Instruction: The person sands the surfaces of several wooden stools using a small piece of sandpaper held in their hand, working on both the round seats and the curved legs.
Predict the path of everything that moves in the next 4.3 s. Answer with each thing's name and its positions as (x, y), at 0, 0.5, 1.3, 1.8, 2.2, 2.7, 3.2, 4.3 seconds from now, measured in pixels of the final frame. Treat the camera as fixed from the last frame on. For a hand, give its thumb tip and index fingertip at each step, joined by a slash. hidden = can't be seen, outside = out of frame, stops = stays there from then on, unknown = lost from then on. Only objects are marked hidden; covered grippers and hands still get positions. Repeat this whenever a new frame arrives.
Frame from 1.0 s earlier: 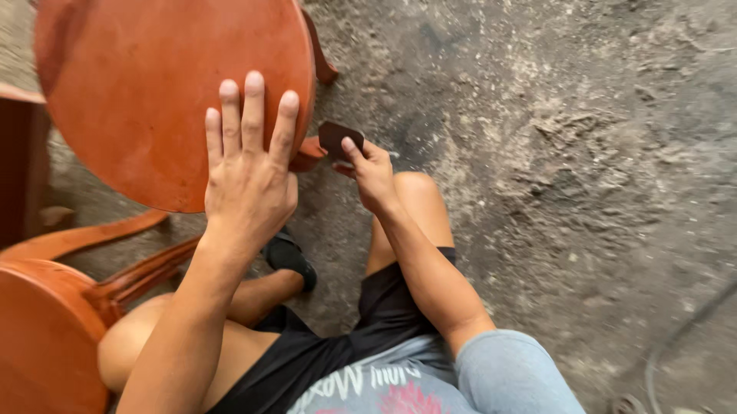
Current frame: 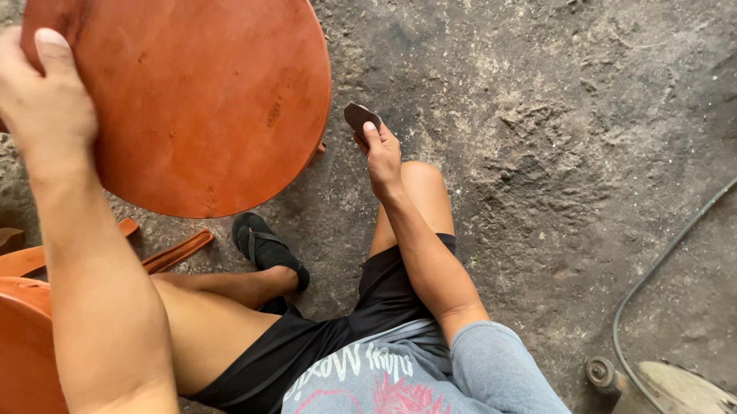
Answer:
round reddish wooden stool: (184, 92) (211, 96) (205, 64) (200, 42) outside outside outside outside
small piece of sandpaper: (362, 118) (352, 132) (385, 138) (335, 115) outside outside outside outside
left hand: (53, 44)/(31, 30) (66, 37)/(38, 33) unknown
right hand: (369, 123)/(358, 112) (345, 135)/(335, 127) (402, 123)/(380, 129) (350, 102)/(331, 99) outside outside outside outside

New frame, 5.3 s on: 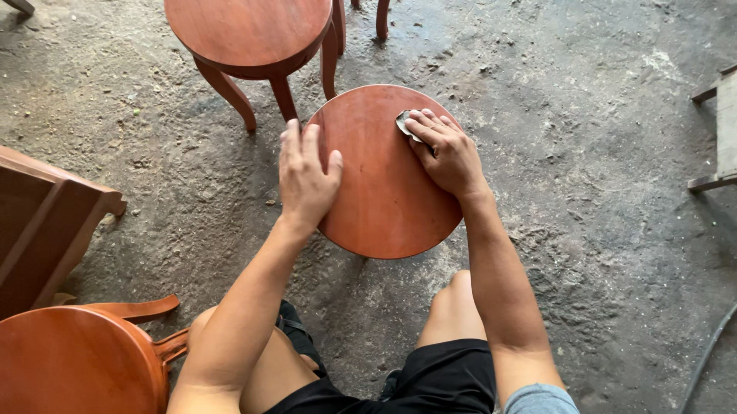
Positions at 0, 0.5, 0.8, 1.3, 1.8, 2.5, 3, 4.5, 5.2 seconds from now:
left hand: (338, 154)/(311, 123) (329, 150)/(298, 122) (326, 149)/(310, 126) (334, 153)/(313, 126) (328, 150)/(300, 126) (349, 164)/(319, 128) (356, 169)/(330, 133) (334, 163)/(302, 130) (301, 157)/(311, 140)

